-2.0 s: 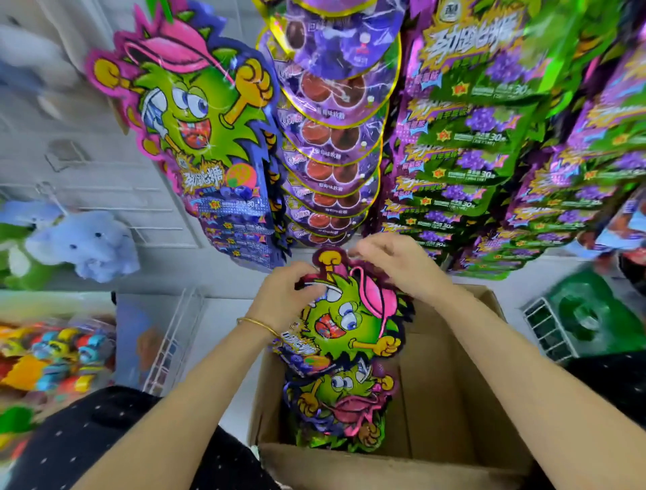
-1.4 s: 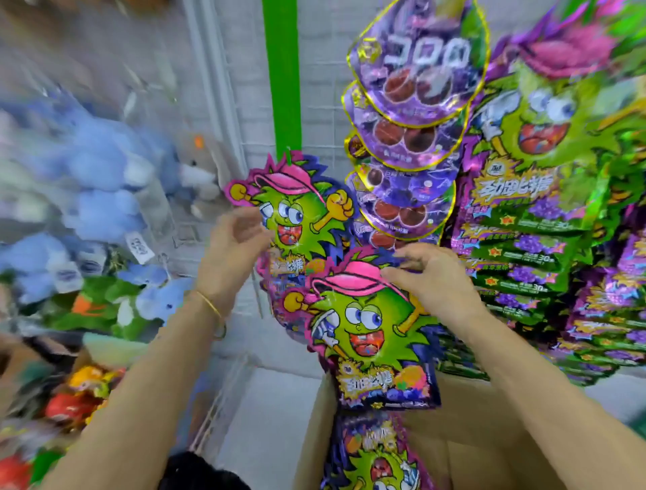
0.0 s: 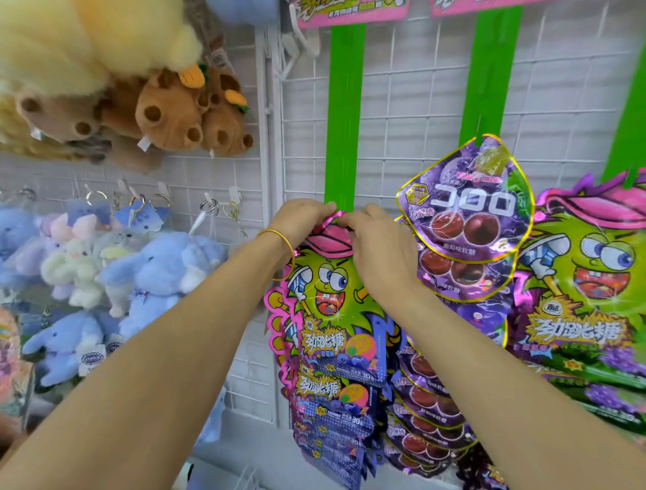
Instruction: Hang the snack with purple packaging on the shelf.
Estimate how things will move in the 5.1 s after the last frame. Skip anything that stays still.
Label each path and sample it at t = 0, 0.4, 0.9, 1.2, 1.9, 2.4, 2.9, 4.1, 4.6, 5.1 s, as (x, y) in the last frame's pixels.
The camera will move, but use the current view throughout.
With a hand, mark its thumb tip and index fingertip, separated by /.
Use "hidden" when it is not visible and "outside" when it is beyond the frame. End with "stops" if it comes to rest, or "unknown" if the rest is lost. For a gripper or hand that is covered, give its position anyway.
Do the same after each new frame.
pink and blue cartoon candy packet: (333, 298) (331, 319) (334, 371) stops
pink and blue cartoon candy packet: outside outside outside outside outside outside (397, 453) (339, 264) (338, 288) (316, 298)
left hand: (338, 202)/(326, 222) (322, 238)/(321, 226) (339, 433)/(353, 405) outside outside outside (301, 346)/(297, 319) (347, 162)/(334, 179) (342, 168)/(330, 197) (320, 337)/(326, 305)
right hand: (356, 229)/(336, 215) (348, 253)/(354, 243) (433, 427)/(424, 417) outside outside outside (414, 383)/(410, 370) (362, 185)/(340, 176) (362, 209)/(345, 197) (423, 304)/(410, 279)

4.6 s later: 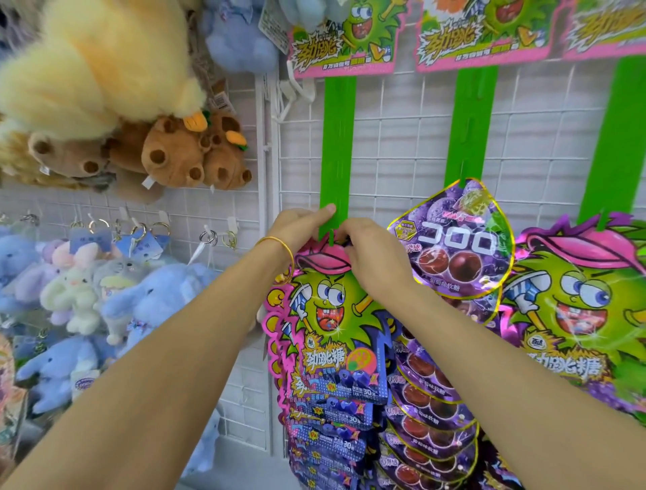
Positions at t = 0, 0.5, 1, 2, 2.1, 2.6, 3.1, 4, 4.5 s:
pink and blue cartoon candy packet: (333, 315) (312, 324) stops
pink and blue cartoon candy packet: hidden hidden outside outside outside outside (387, 391) (341, 260) (339, 265)
left hand: (336, 205)/(325, 231) (313, 371)/(319, 340) outside outside outside outside (325, 234)/(307, 225) (334, 172)/(331, 183) (330, 173)/(331, 184)
right hand: (355, 243)/(339, 231) (412, 339)/(399, 315) outside outside outside outside (395, 316)/(396, 278) (341, 186)/(327, 181) (345, 190)/(325, 176)

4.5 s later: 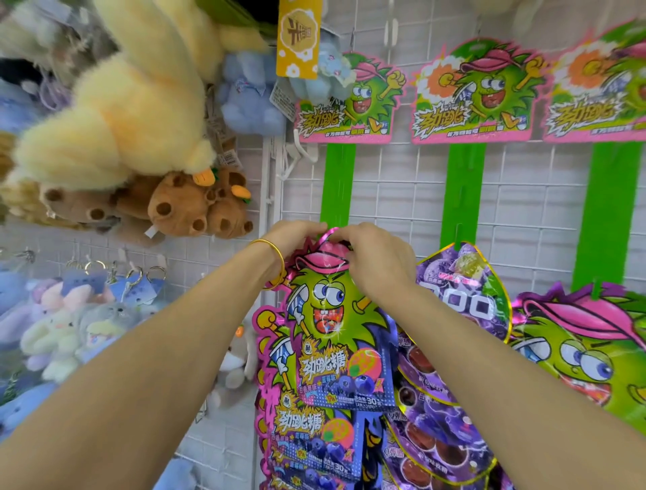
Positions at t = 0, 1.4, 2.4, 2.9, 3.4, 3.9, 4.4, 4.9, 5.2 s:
pink and blue cartoon candy packet: (335, 318) (324, 343) (328, 388) stops
pink and blue cartoon candy packet: hidden hidden outside outside outside outside (355, 371) (338, 294) (340, 288)
left hand: (329, 227)/(330, 237) (300, 263)/(305, 240) outside outside outside outside (298, 280)/(303, 276) (332, 191)/(328, 202) (334, 188)/(327, 208)
right hand: (344, 246)/(324, 231) (365, 281)/(357, 261) outside outside outside outside (387, 319)/(381, 298) (351, 231)/(336, 222) (348, 218)/(333, 206)

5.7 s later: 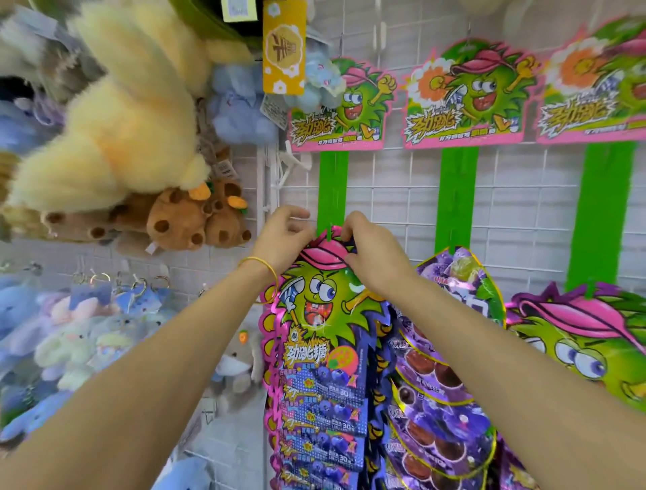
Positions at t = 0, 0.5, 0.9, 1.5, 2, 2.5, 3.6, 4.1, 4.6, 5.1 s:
pink and blue cartoon candy packet: (323, 313) (311, 358) stops
pink and blue cartoon candy packet: outside outside outside outside outside outside (347, 273) (356, 258) (342, 273) (324, 280)
left hand: (311, 231)/(309, 217) (349, 454)/(353, 413) outside outside outside outside (331, 171)/(322, 178) (330, 169)/(323, 182) (323, 170)/(317, 182) (298, 226)/(297, 201)
right hand: (351, 253)/(345, 237) (427, 452)/(422, 430) outside outside outside outside (350, 195)/(347, 185) (341, 176)/(328, 172) (342, 193)/(331, 185) (334, 210)/(357, 192)

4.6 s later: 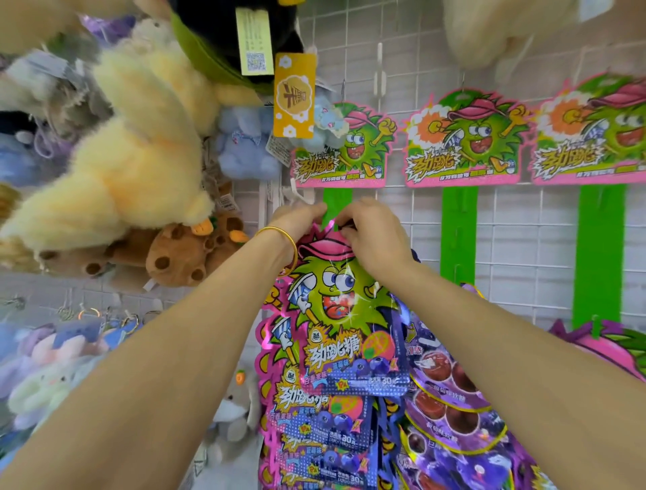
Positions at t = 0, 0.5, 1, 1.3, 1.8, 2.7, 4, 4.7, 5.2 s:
pink and blue cartoon candy packet: (345, 308) (327, 316) stops
left hand: (325, 205)/(320, 217) (301, 261)/(300, 236) outside outside outside outside (588, 242)/(570, 251) (601, 238)/(598, 265) (560, 290)/(562, 275)
right hand: (345, 229)/(334, 221) (338, 246)/(360, 228) outside outside outside outside outside/(629, 269) (632, 266)/(600, 251) (636, 303)/outside

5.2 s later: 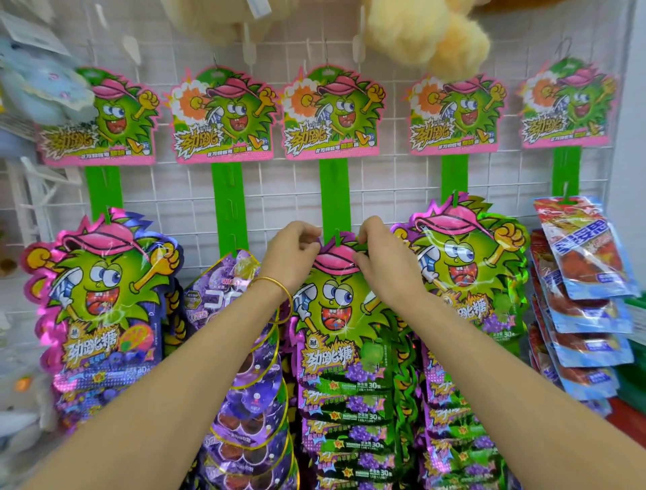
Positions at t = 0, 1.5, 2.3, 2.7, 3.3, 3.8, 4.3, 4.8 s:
purple and green cartoon candy packet: (341, 315) hidden (339, 366) stops
purple and green cartoon candy packet: hidden outside outside outside (355, 339) (351, 270) (349, 253) (352, 276)
left hand: (314, 246)/(319, 234) outside outside outside (323, 206)/(319, 206) (328, 176)/(324, 195) (333, 178)/(329, 191) (327, 184)/(328, 203)
right hand: (352, 249)/(363, 236) outside outside outside (354, 255)/(356, 250) (337, 195)/(346, 191) (339, 178)/(348, 173) (342, 207)/(353, 198)

